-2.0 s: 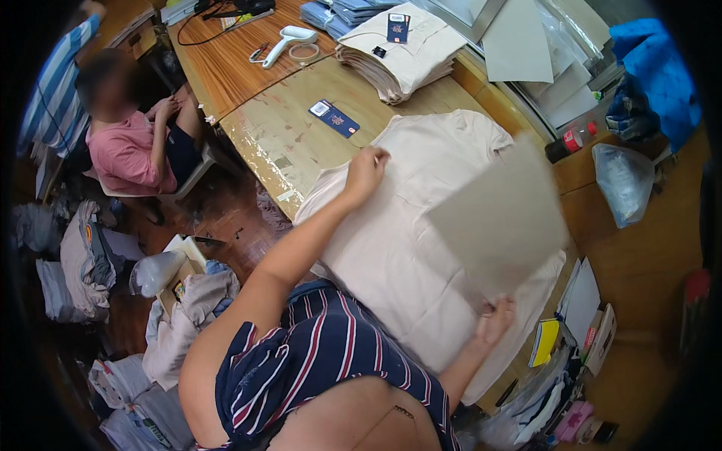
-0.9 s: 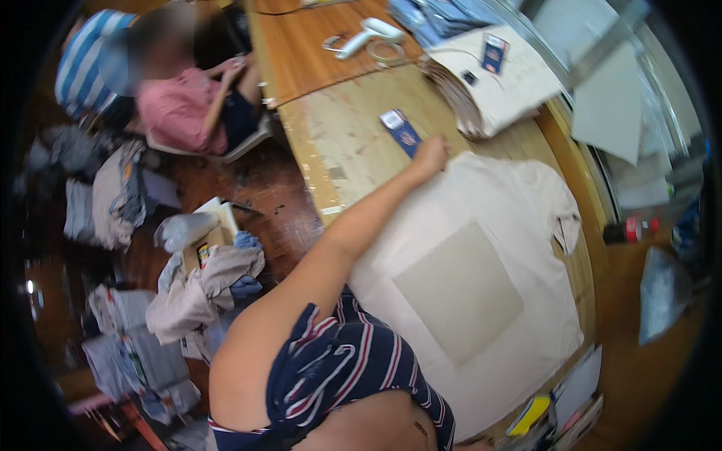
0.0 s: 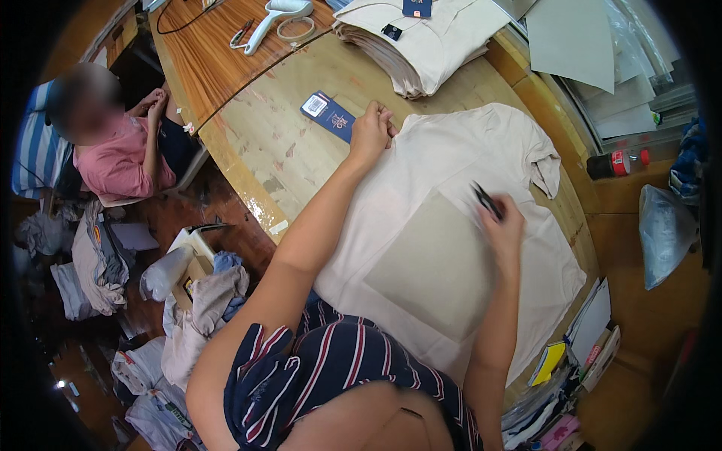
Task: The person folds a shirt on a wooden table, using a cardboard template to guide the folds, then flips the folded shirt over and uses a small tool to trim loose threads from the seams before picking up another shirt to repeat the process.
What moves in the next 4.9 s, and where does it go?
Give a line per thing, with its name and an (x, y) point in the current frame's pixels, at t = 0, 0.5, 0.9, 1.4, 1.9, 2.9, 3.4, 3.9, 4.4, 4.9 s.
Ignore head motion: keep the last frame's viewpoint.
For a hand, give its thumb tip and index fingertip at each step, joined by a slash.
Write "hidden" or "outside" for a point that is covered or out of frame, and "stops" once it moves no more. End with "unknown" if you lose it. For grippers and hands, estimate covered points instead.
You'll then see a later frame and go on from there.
cream long-sleeved shirt with hang tag: (451, 242) (450, 240) (449, 241) (444, 240) (444, 240) (444, 240) (444, 240) (455, 260) (449, 266) (436, 284)
grey cardboard folding template: (434, 264) (434, 264) (434, 264) (434, 264) (434, 264) (415, 219) (414, 222) (406, 243) stops
black thread snips: (486, 201) (412, 142) (414, 144) (538, 213) hidden hidden hidden hidden (564, 342) (564, 342)
left hand: (388, 111)/(388, 117) (386, 113)/(386, 118) (385, 113)/(385, 117) (374, 97)/(379, 105) (245, 163)/(226, 149) (352, 243)/(351, 223) (348, 243)/(345, 222) (463, 114)/(458, 106) (468, 89)/(475, 95) (359, 195)/(373, 184)
right hand: (481, 208)/(488, 200) (407, 154)/(416, 148) (409, 154)/(417, 148) (531, 203)/(536, 203) (572, 325)/(580, 321) (460, 260)/(483, 236) (456, 263)/(478, 241) (577, 287)/(579, 293) (593, 331)/(604, 324) (535, 370)/(542, 364)

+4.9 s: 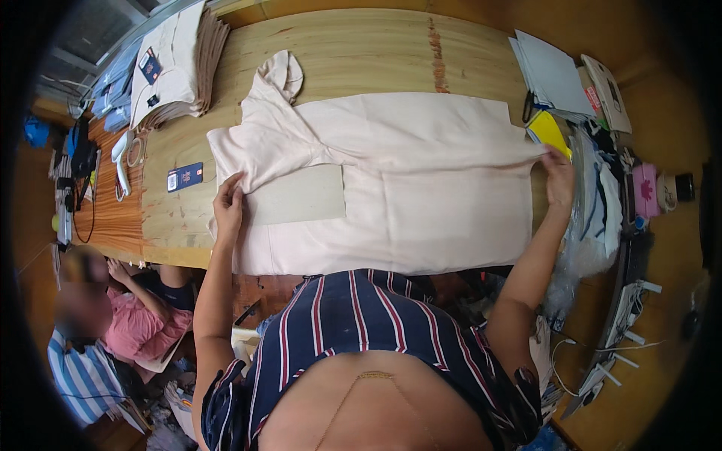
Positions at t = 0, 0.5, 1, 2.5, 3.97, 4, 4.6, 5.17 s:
cream long-sleeved shirt with hang tag: (384, 186) (384, 191) (378, 157) (376, 162) (383, 153) (383, 155) (383, 180) (378, 174)
left hand: (241, 191)/(241, 176) (228, 186)/(237, 177) (238, 64)/(245, 47) (219, 108)/(216, 113) (232, 61)/(241, 55) (226, 66)/(236, 59) (256, 223)/(249, 194) (256, 223)/(249, 198)
right hand: (541, 161)/(541, 149) (545, 204)/(546, 198) (512, 55)/(511, 48) (516, 94)/(517, 95) (519, 66)/(522, 57) (530, 70)/(534, 63) (538, 206)/(539, 197) (323, 60)/(315, 46)

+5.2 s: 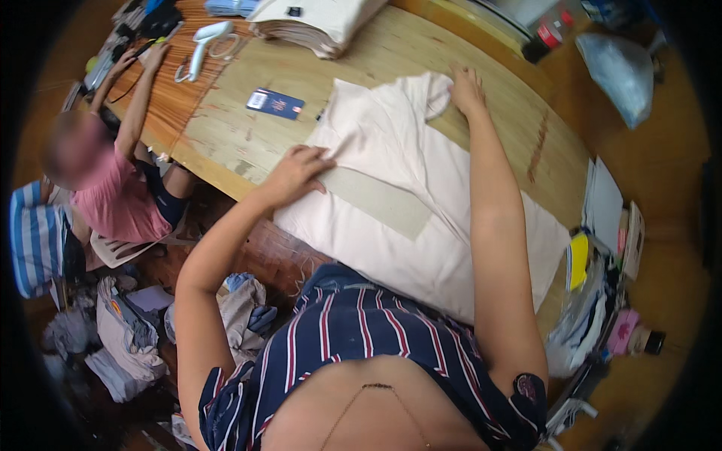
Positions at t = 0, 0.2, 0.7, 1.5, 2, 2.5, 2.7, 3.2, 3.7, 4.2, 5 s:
cream long-sleeved shirt with hang tag: (434, 209) (432, 190) (436, 195) (428, 209) (430, 215) (425, 214) (425, 216) (425, 218) (432, 205) (448, 213) (448, 214)
left hand: (323, 190)/(333, 163) (335, 189)/(345, 161) (335, 184)/(340, 144) (365, 138)/(378, 107) (378, 155)/(380, 124) (263, 216)/(255, 203) (307, 260)/(307, 242) (257, 172)/(285, 154) (351, 93)/(345, 85) (454, 240)/(473, 222) (451, 240)/(471, 220)
right hand: (457, 89)/(458, 72) (460, 92)/(459, 84) (552, 97)/(542, 89) (504, 230)/(508, 223) (470, 217)/(490, 196) (517, 345)/(523, 345) (510, 339)/(504, 330) (559, 323)/(570, 311) (559, 257)/(563, 258) (543, 284)/(551, 287) (544, 301)/(558, 298)

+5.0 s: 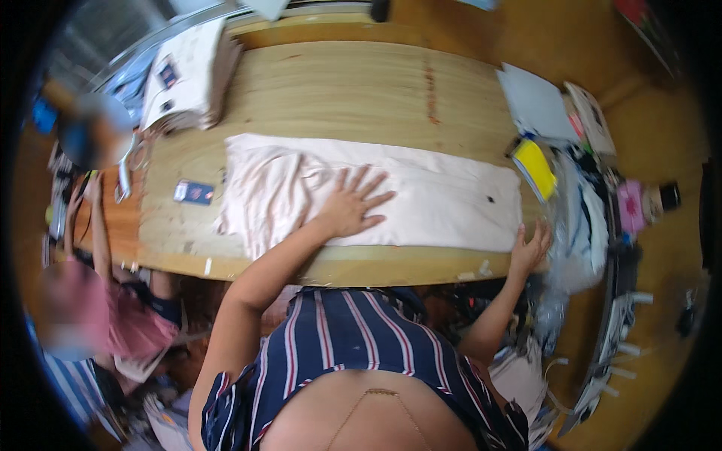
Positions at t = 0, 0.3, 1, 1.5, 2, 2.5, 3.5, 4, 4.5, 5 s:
cream long-sleeved shirt with hang tag: (384, 197) (368, 193) (360, 186) (349, 190) (365, 187) (362, 193) (297, 208) (301, 211) (301, 207) (292, 207)
left hand: (383, 218)/(392, 191) (287, 199)/(288, 178) (244, 214)/(251, 201) (239, 214)/(249, 200) (229, 214)/(235, 192) (313, 205)/(312, 179) (353, 172)/(349, 169) (338, 176)/(347, 162) (308, 159)/(316, 142) (396, 254)/(399, 222)
right hand: (521, 223)/(533, 212) (493, 187)/(498, 170) (371, 69)/(385, 70) (355, 59)/(349, 45) (473, 209)/(470, 196) (492, 221)/(509, 214) (360, 243)/(344, 227) (366, 255)/(358, 239) (371, 231)/(371, 227) (399, 169)/(373, 154)

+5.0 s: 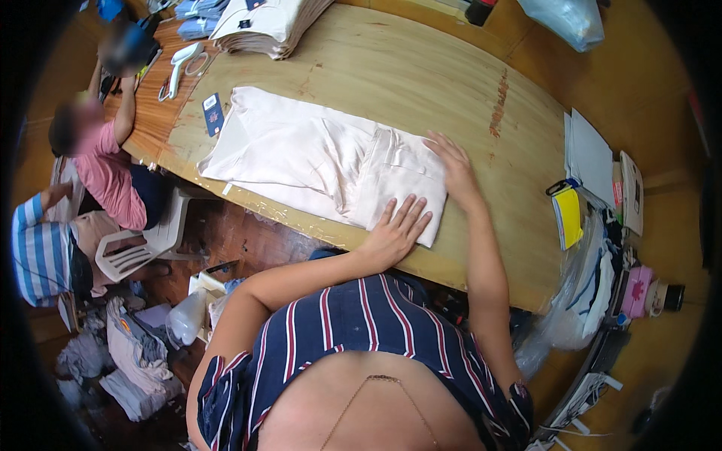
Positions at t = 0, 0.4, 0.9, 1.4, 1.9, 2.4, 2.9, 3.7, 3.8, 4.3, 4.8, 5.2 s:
cream long-sleeved shirt with hang tag: (327, 163) (316, 154) (349, 184) (365, 187) (370, 189) (369, 188) (368, 187) (366, 185) (367, 188) (369, 114) (367, 158) (366, 163)
left hand: (415, 242)/(429, 212) (420, 207)/(422, 186) (279, 190)/(271, 188) (292, 174)/(291, 162) (319, 142)/(321, 135) (300, 132)/(304, 131) (303, 127)/(311, 134) (316, 136)/(304, 130) (319, 135)/(305, 129) (305, 137)/(309, 127) (359, 220)/(364, 183) (341, 213)/(343, 193)
right hand: (446, 162)/(427, 139) (463, 177)/(450, 159) (350, 115)/(356, 114) (396, 119)/(392, 120) (411, 139)/(408, 129) (406, 118)/(405, 114) (407, 114)/(405, 113) (394, 121)/(407, 117) (396, 119)/(407, 116) (457, 151)/(441, 136) (410, 177)/(391, 168) (429, 161)/(415, 162)

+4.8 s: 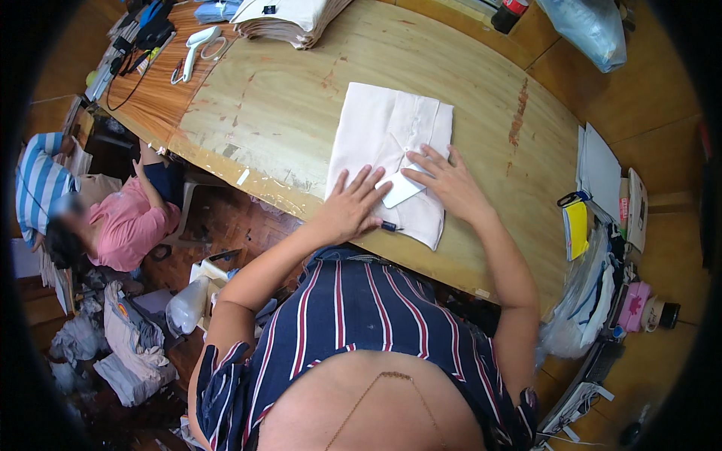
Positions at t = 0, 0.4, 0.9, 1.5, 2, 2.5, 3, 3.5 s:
black thread snips: (566, 198) (566, 198) (566, 198) (573, 197) (533, 187) (409, 164) (492, 177) (550, 189)
left hand: (380, 219)/(387, 183) (362, 212)/(365, 191) (392, 158)/(390, 156) (381, 165)/(380, 165) (387, 170)/(384, 169) (389, 174)/(388, 171) (319, 242)/(316, 237) (294, 236)/(284, 235)
right hand: (432, 181)/(414, 170) (453, 167)/(439, 166) (403, 184)/(414, 171) (564, 194)/(564, 196) (531, 198)/(538, 186) (412, 175)/(417, 158) (483, 188)/(494, 166) (454, 176)/(438, 167)

